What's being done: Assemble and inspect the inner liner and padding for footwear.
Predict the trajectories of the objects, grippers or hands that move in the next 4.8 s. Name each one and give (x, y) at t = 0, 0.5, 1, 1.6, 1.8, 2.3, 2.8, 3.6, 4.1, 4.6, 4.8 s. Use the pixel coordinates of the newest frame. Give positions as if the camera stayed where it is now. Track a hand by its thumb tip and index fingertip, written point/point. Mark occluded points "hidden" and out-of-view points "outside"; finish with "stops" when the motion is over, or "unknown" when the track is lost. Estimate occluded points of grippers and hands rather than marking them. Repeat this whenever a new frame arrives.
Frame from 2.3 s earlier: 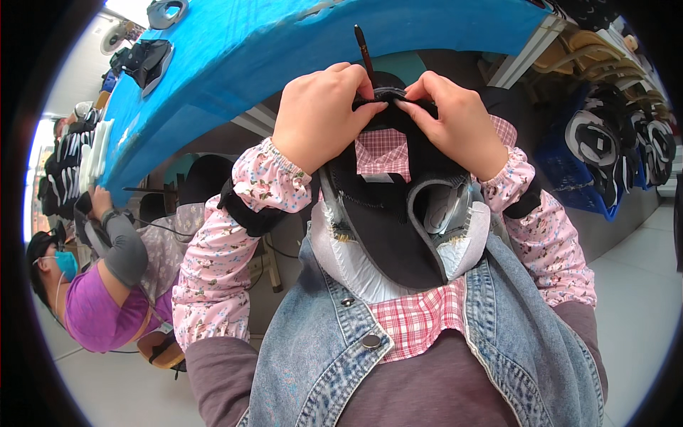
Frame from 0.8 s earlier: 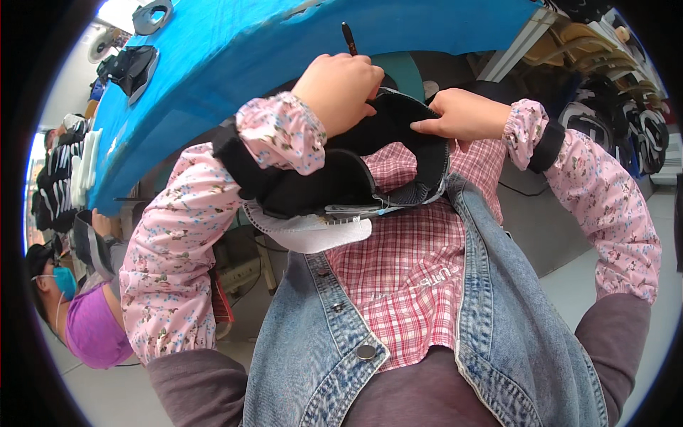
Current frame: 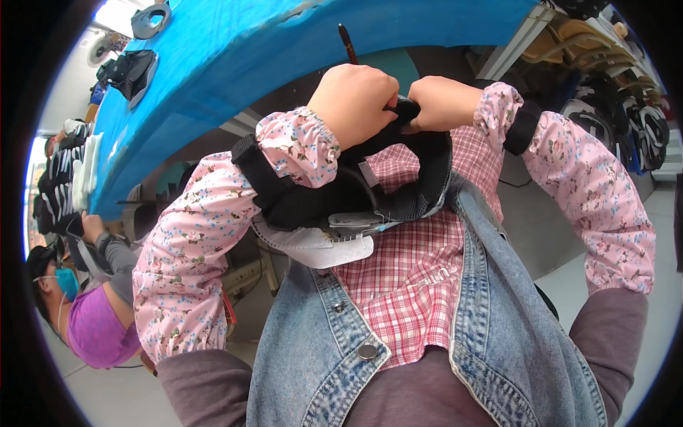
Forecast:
black shoe upper with liner: (361, 181) (363, 159) (371, 154) (370, 171) (371, 172) (369, 174) (373, 161) (367, 159) (367, 162) (360, 168) (362, 165)
left hand: (390, 113)/(383, 100) (354, 117)/(359, 96) (365, 119)/(363, 106) (368, 150)/(369, 124) (358, 144)/(364, 135) (364, 145)/(369, 130) (366, 122)/(362, 119) (361, 114)/(350, 98) (353, 107)/(350, 83) (339, 121)/(348, 90) (343, 118)/(351, 86)
right hand: (416, 131)/(429, 119) (397, 114)/(407, 106) (417, 143)/(429, 129) (407, 141)/(408, 132) (405, 137)/(411, 133) (407, 138)/(414, 134) (410, 147)/(415, 135) (399, 145)/(439, 137) (399, 138)/(441, 142) (397, 127)/(434, 140) (400, 124)/(436, 140)

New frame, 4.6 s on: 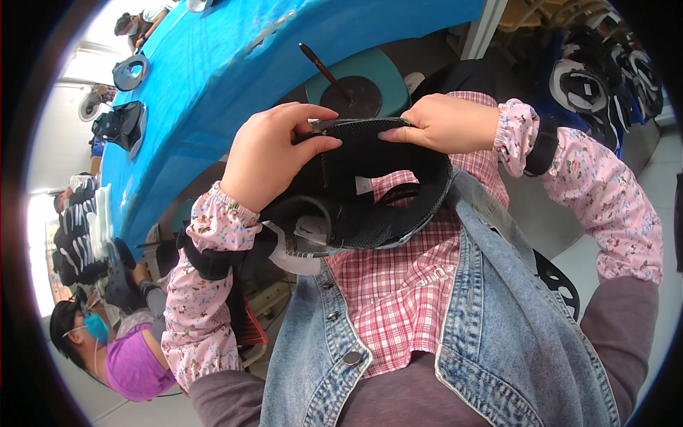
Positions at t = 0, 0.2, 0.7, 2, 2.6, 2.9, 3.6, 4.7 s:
black shoe upper with liner: (357, 184) (358, 180) (360, 182) (354, 194) (317, 13) outside (245, 28) (211, 18)
left hand: (326, 142)/(329, 110) (329, 140)/(330, 106) (329, 125)/(324, 112) (326, 161)/(309, 119) (247, 8)/outside (261, 55)/(258, 25) (249, 76)/(232, 47) (199, 84)/(193, 82)
right hand: (385, 136)/(428, 139) (388, 132)/(429, 138) (394, 142)/(432, 141) (329, 144)/(355, 133) (350, 10)/(350, 14) outside/(292, 10) (269, 66)/(247, 38) (210, 43)/(209, 36)

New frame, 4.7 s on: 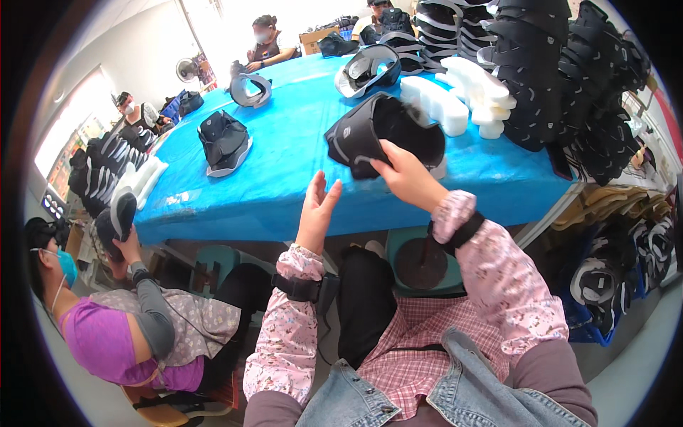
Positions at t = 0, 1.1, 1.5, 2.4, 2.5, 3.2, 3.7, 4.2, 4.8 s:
black shoe upper with liner: (384, 137) (445, 236) (404, 271) (391, 348) (394, 347) (412, 342) (405, 346) (407, 356) (404, 369)
left hand: (334, 182)/(324, 170) (405, 291)/(408, 252) (341, 292)/(363, 274) (343, 317)/(360, 327) (344, 316)/(362, 324) (343, 308)/(364, 322) (349, 320)/(363, 326) (352, 319)/(366, 330) (353, 331)/(366, 339)
right hand: (372, 161)/(372, 151) (445, 309)/(444, 289) (399, 352)/(399, 321) (419, 370)/(410, 366) (414, 374)/(407, 370) (428, 321)/(435, 293) (405, 311)/(403, 294) (397, 339)/(398, 334) (383, 344)/(385, 337)

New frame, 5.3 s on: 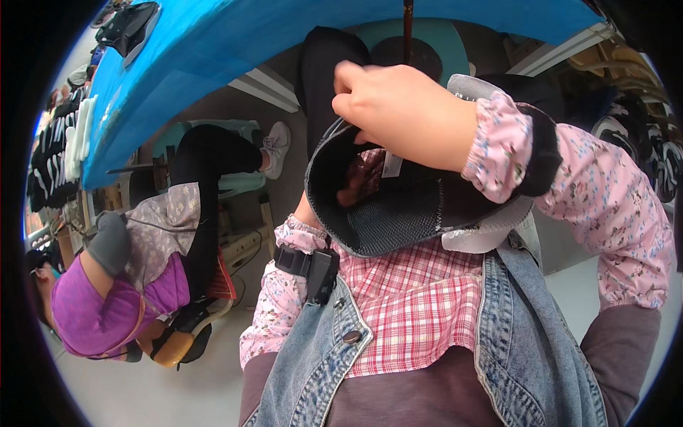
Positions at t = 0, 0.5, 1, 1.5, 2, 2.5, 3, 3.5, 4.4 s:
black shoe upper with liner: (406, 192) (423, 178) (425, 174) (424, 169) (415, 175) (420, 178) (426, 202) stops
left hand: (334, 165)/(355, 159) (331, 162)/(336, 131) (325, 134)/(322, 152) (324, 146)/(321, 123) (310, 146)/(316, 144) (321, 150)/(324, 140) (325, 143)/(324, 120) (333, 155)/(335, 150) (340, 162)/(335, 151)
right hand: (356, 125)/(361, 112) (375, 118)/(381, 104) (379, 119)/(389, 100) (365, 107)/(373, 92) (369, 104)/(357, 91) (367, 103)/(355, 88) (369, 154)/(366, 151) (381, 154)/(385, 138) (387, 125)/(391, 112)

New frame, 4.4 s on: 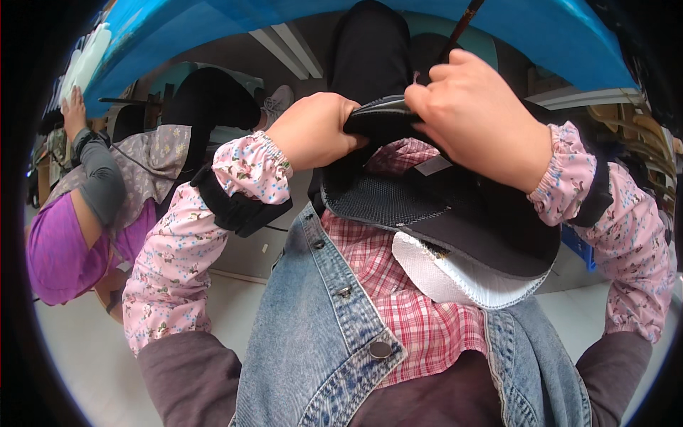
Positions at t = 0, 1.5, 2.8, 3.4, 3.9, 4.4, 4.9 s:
black shoe upper with liner: (440, 201) (450, 191) (444, 191) (443, 191) (436, 187) stops
left hand: (361, 143)/(357, 130) (373, 147)/(360, 131) (394, 122)/(385, 107) (405, 126)/(387, 110) (368, 136)/(350, 127) (369, 137)/(366, 120) (378, 130)/(380, 113)
right hand: (426, 122)/(436, 111) (423, 114)/(436, 101) (421, 114)/(436, 101) (416, 117)/(429, 110) (412, 122)/(437, 114) (412, 127)/(440, 118) (423, 129)/(434, 116)

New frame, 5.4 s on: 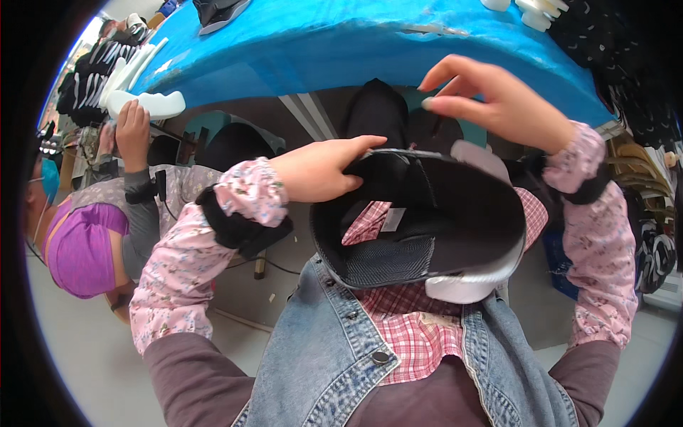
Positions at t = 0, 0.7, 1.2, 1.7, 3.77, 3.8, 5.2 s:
black shoe upper with liner: (422, 222) (407, 211) (400, 210) (403, 218) (437, 197) (438, 191) (567, 69)
left hand: (359, 177)/(378, 141) (354, 194)/(354, 179) (361, 175)/(362, 167) (369, 192)/(354, 179) (412, 145)/(378, 147) (414, 141)/(379, 142) (495, 91)/(480, 57)
right hand: (431, 104)/(431, 88) (443, 164)/(433, 139) (449, 207)/(443, 202) (419, 209)/(429, 200) (490, 124)/(507, 109) (493, 117)/(509, 101) (521, 122)/(526, 105)

